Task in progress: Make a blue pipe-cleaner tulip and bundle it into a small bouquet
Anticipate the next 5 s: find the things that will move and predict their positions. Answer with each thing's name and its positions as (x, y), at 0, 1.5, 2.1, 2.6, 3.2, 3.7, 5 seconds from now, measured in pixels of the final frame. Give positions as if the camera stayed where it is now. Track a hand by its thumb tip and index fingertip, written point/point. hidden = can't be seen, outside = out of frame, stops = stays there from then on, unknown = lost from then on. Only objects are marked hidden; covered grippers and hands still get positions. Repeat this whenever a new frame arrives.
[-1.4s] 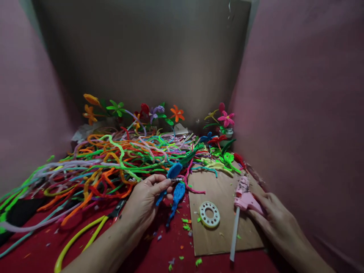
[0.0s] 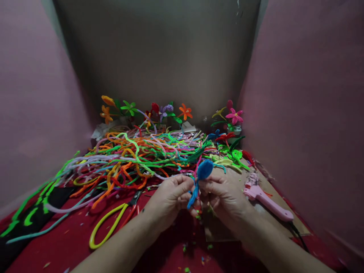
blue pipe-cleaner tulip piece: (204, 171) (207, 164) (203, 167) (196, 175) (195, 174) (196, 178) (189, 179)
left hand: (194, 179)/(193, 183) (196, 187)/(194, 182) (194, 184)/(193, 189) (192, 186)/(196, 188) (195, 186)/(190, 188) (194, 188)/(193, 190) (184, 182)/(189, 183)
right hand: (200, 180)/(197, 181) (205, 172)/(205, 173) (200, 176)/(202, 178) (195, 180)/(195, 183) (195, 186)/(190, 184) (195, 185)/(188, 188) (190, 189)/(186, 193)

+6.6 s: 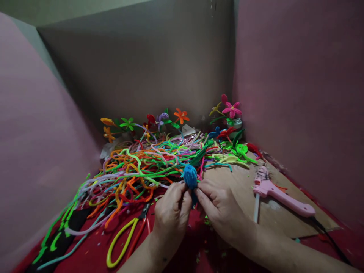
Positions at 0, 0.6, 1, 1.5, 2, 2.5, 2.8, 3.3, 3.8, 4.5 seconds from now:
blue pipe-cleaner tulip piece: (191, 178) (191, 180) (190, 181) (189, 183) (190, 188) (188, 194) (187, 200) (188, 202) (186, 195) (184, 197)
left hand: (188, 192)/(193, 189) (188, 194)/(195, 192) (190, 193)/(196, 200) (185, 189)/(180, 175) (181, 196)/(182, 185) (176, 205)/(181, 193) (174, 216)/(183, 206) (175, 217)/(186, 209) (177, 196)/(176, 192) (178, 194)/(175, 191)
right hand: (196, 191)/(189, 200) (196, 191)/(188, 190) (196, 193)/(188, 192) (203, 191)/(196, 190) (203, 194)/(196, 197) (200, 196)/(194, 198) (199, 199)/(187, 187) (200, 199)/(185, 194) (194, 201)/(183, 202) (192, 203)/(183, 204)

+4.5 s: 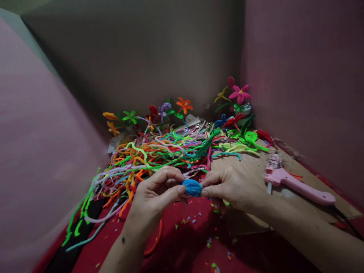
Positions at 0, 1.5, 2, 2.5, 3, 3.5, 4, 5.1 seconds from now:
blue pipe-cleaner tulip piece: (193, 188) (190, 169) (190, 180) (196, 174) (192, 175) (193, 177) (193, 185) (191, 189)
left hand: (186, 186)/(183, 183) (159, 164)/(161, 168) (182, 173)/(183, 165) (177, 171)/(180, 166) (196, 182)/(195, 182) (195, 184)/(190, 180) (196, 192)/(192, 177) (188, 188)/(190, 185)
right hand: (200, 194)/(191, 194) (195, 178)/(200, 192) (197, 186)/(200, 197) (197, 182)/(198, 195) (195, 185)/(193, 186) (195, 188)/(187, 182) (202, 191)/(188, 184) (200, 193)/(187, 184)

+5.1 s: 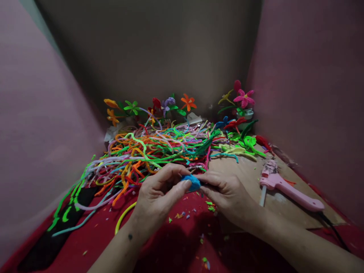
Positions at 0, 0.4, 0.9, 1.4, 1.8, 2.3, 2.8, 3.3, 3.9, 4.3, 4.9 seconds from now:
blue pipe-cleaner tulip piece: (192, 184) (191, 183) (190, 187) (190, 189) (195, 174) (203, 166) (203, 169) (203, 171) (196, 173) (196, 175) (195, 180)
left hand: (189, 182)/(192, 179) (188, 174)/(185, 173) (191, 176)/(186, 179) (194, 176)/(189, 179) (178, 164)/(177, 162) (203, 182)/(206, 181) (206, 184)/(201, 197) (202, 187)/(199, 185) (198, 177)/(196, 175) (199, 179)/(193, 167) (197, 180)/(195, 168)
right hand: (199, 188)/(188, 178) (194, 192)/(191, 190) (193, 197)/(200, 205) (194, 199)/(203, 206) (196, 186)/(202, 194) (200, 176)/(194, 174) (201, 179)/(193, 178) (200, 178)/(192, 178) (195, 183)/(190, 195) (194, 185)/(193, 200) (198, 189)/(186, 195)

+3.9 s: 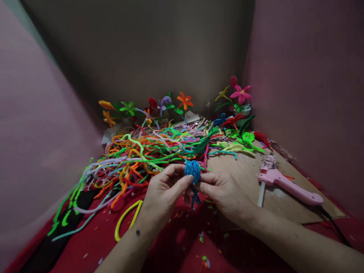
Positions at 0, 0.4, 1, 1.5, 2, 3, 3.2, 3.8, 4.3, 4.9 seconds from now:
blue pipe-cleaner tulip piece: (193, 172) (193, 174) (192, 180) (190, 184) (189, 183) (190, 184) stops
left hand: (195, 177)/(193, 174) (196, 178)/(190, 167) (193, 179)/(191, 167) (189, 176)/(187, 176) (187, 174)/(185, 175) (190, 174)/(188, 176) (190, 174)/(189, 176) (191, 174)/(189, 176) (188, 172)/(187, 174) (189, 185)/(191, 174)
right hand: (192, 182)/(187, 195) (191, 185)/(190, 200) (196, 188)/(183, 195) (193, 195)/(186, 198) (191, 190)/(192, 203) (192, 194)/(197, 204) (192, 196)/(198, 206) (194, 198)/(200, 206) (194, 197)/(200, 206) (192, 195)/(183, 198)

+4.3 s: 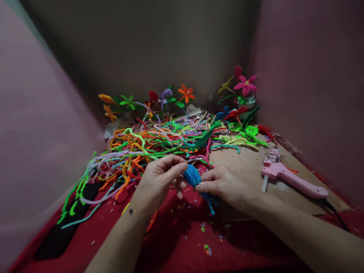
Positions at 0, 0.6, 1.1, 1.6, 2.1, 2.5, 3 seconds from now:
blue pipe-cleaner tulip piece: (193, 177) (192, 178) (192, 177) (195, 167) (198, 161) stops
left hand: (189, 164)/(189, 166) (190, 177)/(193, 167) (191, 175)/(190, 167) (190, 169)/(185, 159) (203, 170)/(199, 166) (202, 169)/(198, 170) (202, 171)/(199, 175)
right hand: (196, 189)/(201, 198) (194, 187)/(185, 190) (193, 187)/(186, 191) (194, 178)/(188, 182) (198, 170)/(187, 170) (201, 167)/(191, 164) (199, 170)/(188, 173)

